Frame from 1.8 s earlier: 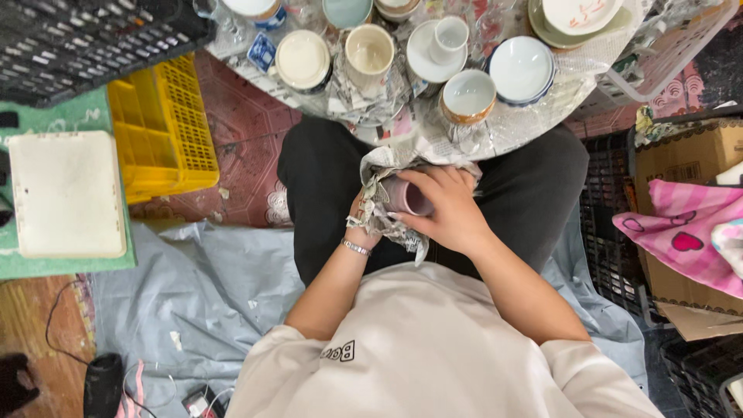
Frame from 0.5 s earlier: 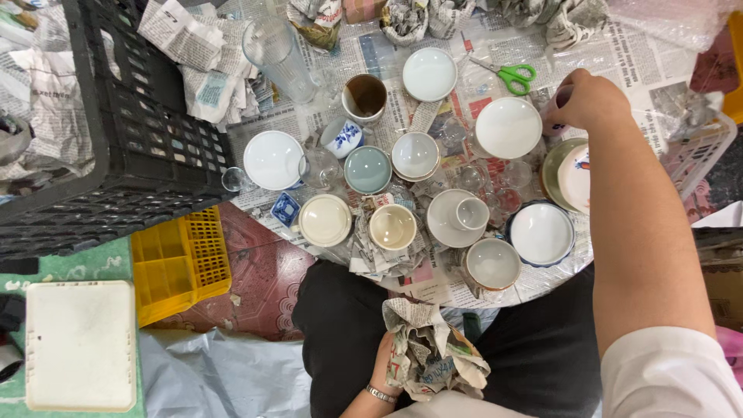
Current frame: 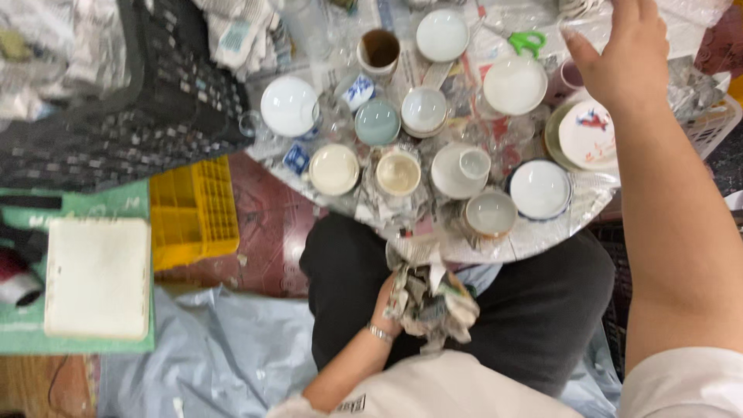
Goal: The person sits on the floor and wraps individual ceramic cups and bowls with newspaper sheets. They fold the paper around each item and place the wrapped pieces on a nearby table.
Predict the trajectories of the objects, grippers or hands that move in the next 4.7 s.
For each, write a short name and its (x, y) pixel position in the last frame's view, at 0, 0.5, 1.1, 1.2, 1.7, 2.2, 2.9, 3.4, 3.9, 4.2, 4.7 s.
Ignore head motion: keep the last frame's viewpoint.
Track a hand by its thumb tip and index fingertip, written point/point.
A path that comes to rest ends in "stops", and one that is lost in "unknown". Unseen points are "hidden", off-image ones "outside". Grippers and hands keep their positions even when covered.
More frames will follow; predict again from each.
newspaper sheet with green colour photo: (430, 296) (398, 303) (386, 298) (371, 321) (360, 305) (359, 312) (350, 322) (359, 326) (370, 310) (388, 307) (363, 311)
stained newspaper scrap with red lettering: hidden hidden hidden hidden hidden (347, 322) hidden hidden (365, 310) (333, 332) (383, 378)
pale newspaper sheet with small print: hidden hidden hidden hidden hidden hidden hidden hidden hidden (377, 274) (353, 301)
left hand: (411, 274)/(423, 267) (378, 279)/(395, 268) (301, 334)/(308, 313) (329, 368)/(329, 344) (355, 338)/(339, 299) (317, 312)/(320, 301) (367, 312)/(367, 293) (364, 343)/(346, 298) (331, 323)/(323, 315) (298, 320)/(291, 311) (386, 366)/(391, 343)
right hand: (573, 49)/outside (408, 334)/(394, 276) (411, 302)/(414, 285) (401, 300)/(403, 284) (403, 307)/(399, 288) (401, 315)/(403, 297) (420, 323)/(416, 296) (390, 318)/(385, 295) (412, 274)/(407, 280) (409, 279)/(411, 285) (389, 289)/(391, 291)

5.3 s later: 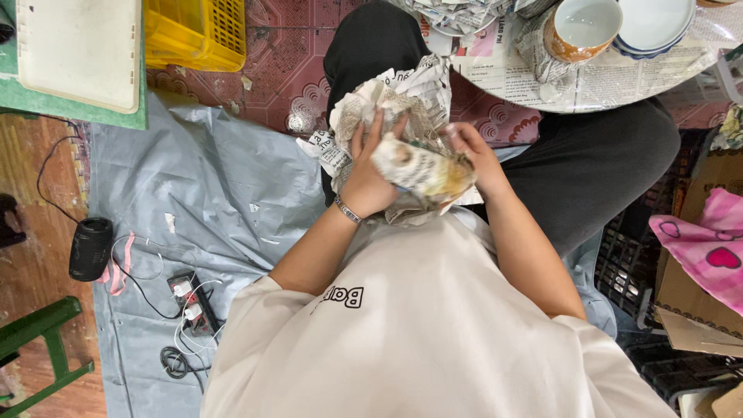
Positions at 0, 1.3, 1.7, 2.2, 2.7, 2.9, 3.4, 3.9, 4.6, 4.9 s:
newspaper sheet with green colour photo: (389, 128) (404, 103) (406, 100) (395, 97) (369, 91) (373, 94) (375, 126) (379, 125) (390, 102) (390, 102)
stained newspaper scrap with red lettering: (423, 172) (405, 180) (394, 189) (403, 195) (386, 171) (340, 128) (370, 122) (419, 155) (409, 136) (413, 128)
pale newspaper sheet with small print: (389, 110) (412, 103) (410, 120) (399, 111) (398, 95) (404, 96) (400, 97) (394, 93) (354, 90) (354, 90)
left hand: (418, 175)/(420, 148) (431, 163)/(425, 119) (413, 159)/(409, 127) (411, 163)/(414, 144) (405, 150)/(399, 124) (394, 129)/(377, 98) (405, 105)/(386, 71) (418, 116)/(413, 112) (385, 104)/(386, 73) (402, 121)/(384, 83)
right hand: (452, 137)/(442, 131) (439, 127)/(452, 108) (451, 116)/(459, 99) (433, 136)/(432, 134) (405, 131)/(401, 85) (394, 151)/(397, 93) (412, 172)/(422, 103) (433, 197)/(439, 169) (428, 129)/(438, 120) (432, 121)/(436, 108)

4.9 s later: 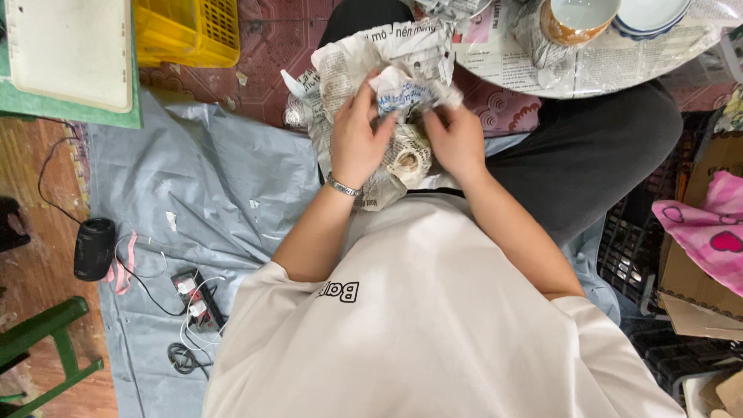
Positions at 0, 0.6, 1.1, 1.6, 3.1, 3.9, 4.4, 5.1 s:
newspaper sheet with green colour photo: (383, 93) (383, 93) (383, 93) (366, 110) (368, 93) (376, 95) stops
stained newspaper scrap with red lettering: (409, 122) (401, 127) (407, 132) (434, 103) (378, 123) (405, 150) (401, 166) (406, 164)
pale newspaper sheet with small print: (346, 81) (346, 81) (346, 81) (348, 99) (347, 58) (362, 71) (362, 83) (361, 78)
left hand: (398, 115)/(379, 77) (385, 138)/(388, 121) (408, 176)/(396, 134) (407, 157)/(387, 107) (415, 172)/(399, 98) (376, 140)/(352, 87) (372, 160)/(381, 162) (414, 168)/(408, 122)
right hand: (428, 115)/(432, 102) (422, 116)/(422, 106) (403, 131)/(419, 97) (465, 94)/(447, 77) (416, 117)/(408, 89) (435, 121)/(426, 113) (426, 135)/(418, 127) (445, 152)/(427, 137)

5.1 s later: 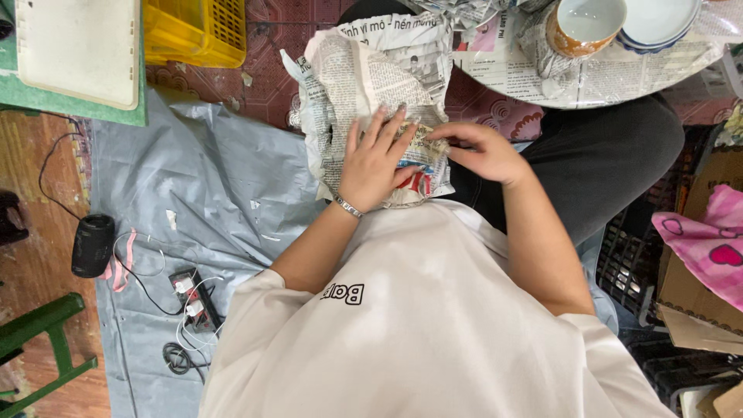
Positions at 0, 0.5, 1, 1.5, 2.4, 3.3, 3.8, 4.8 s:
newspaper sheet with green colour photo: (383, 99) (383, 99) (376, 96) (377, 102) (372, 104) (385, 141) (390, 140) (382, 128)
stained newspaper scrap with red lettering: (412, 165) (414, 161) (433, 120) (441, 133) (415, 158) outside hidden hidden
pale newspaper sheet with small print: (369, 81) (369, 81) (348, 66) (350, 69) (359, 78) (378, 125) (388, 127) (399, 131)
left hand: (419, 169)/(415, 122) (417, 163)/(401, 105) (415, 147)/(410, 100) (418, 159)/(414, 102) (401, 151)/(399, 137) outside outside (359, 101)/(361, 92)
right hand: (451, 153)/(433, 138) (425, 144)/(428, 141) (459, 110)/(457, 105) (468, 132)/(466, 120) (445, 123)/(447, 100) (431, 151)/(427, 139) (433, 151)/(432, 138) (440, 132)/(456, 102)

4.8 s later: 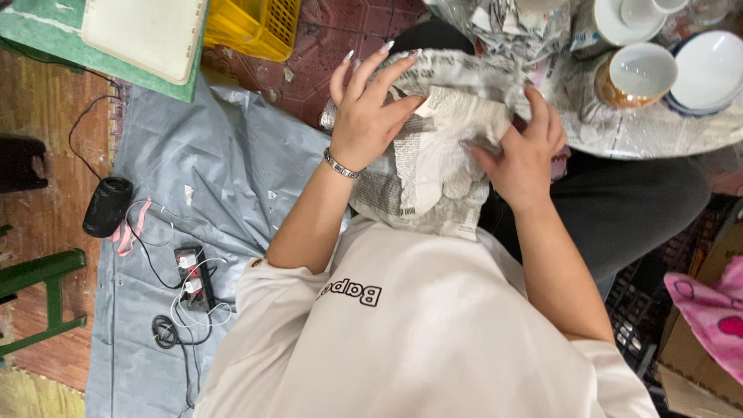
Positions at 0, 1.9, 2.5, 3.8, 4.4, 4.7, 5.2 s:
newspaper sheet with green colour photo: (424, 139) (432, 153) (456, 155) (418, 158) (413, 165) (426, 165) (430, 169)
right hand: (476, 153)/(498, 127) (494, 184)/(490, 177) (512, 217)/(506, 160) (482, 194)/(473, 185) (467, 214)/(464, 210) (484, 198)/(487, 193) (483, 184)/(484, 189)

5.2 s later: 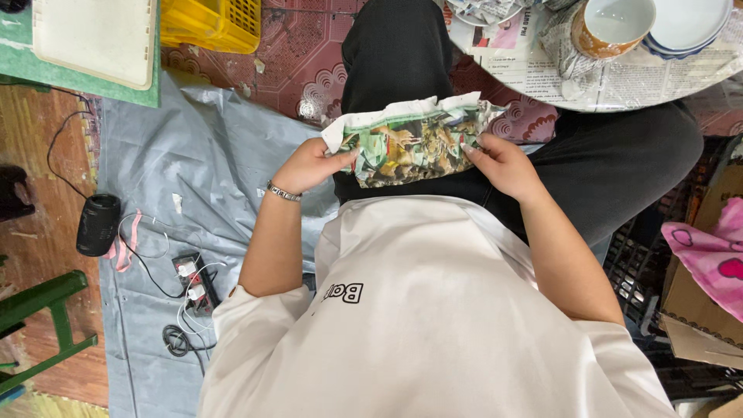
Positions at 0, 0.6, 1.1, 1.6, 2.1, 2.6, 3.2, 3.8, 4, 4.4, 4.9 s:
newspaper sheet with green colour photo: (412, 142) (409, 141) (414, 149) (414, 153) (416, 128) (414, 131) (409, 132) (417, 133) (421, 134) (425, 127) (428, 120)
left hand: (355, 155)/(360, 150) (352, 149)/(354, 136) (361, 190)/(362, 180) (345, 189)/(340, 177) (430, 170)/(426, 143) (436, 159)/(425, 116) (428, 147)/(420, 110) (423, 144)/(421, 109) (418, 141)/(423, 109) (419, 152)/(425, 120) (422, 184)/(442, 143)
right hand: (469, 151)/(471, 156) (479, 132)/(476, 147) (480, 134)/(482, 146) (481, 135)/(487, 150) (481, 134)/(483, 150) (475, 142)/(475, 148) (467, 118)/(469, 123) (480, 152)/(479, 152) (483, 147)/(480, 148) (499, 115)/(490, 129) (477, 175)/(458, 183)

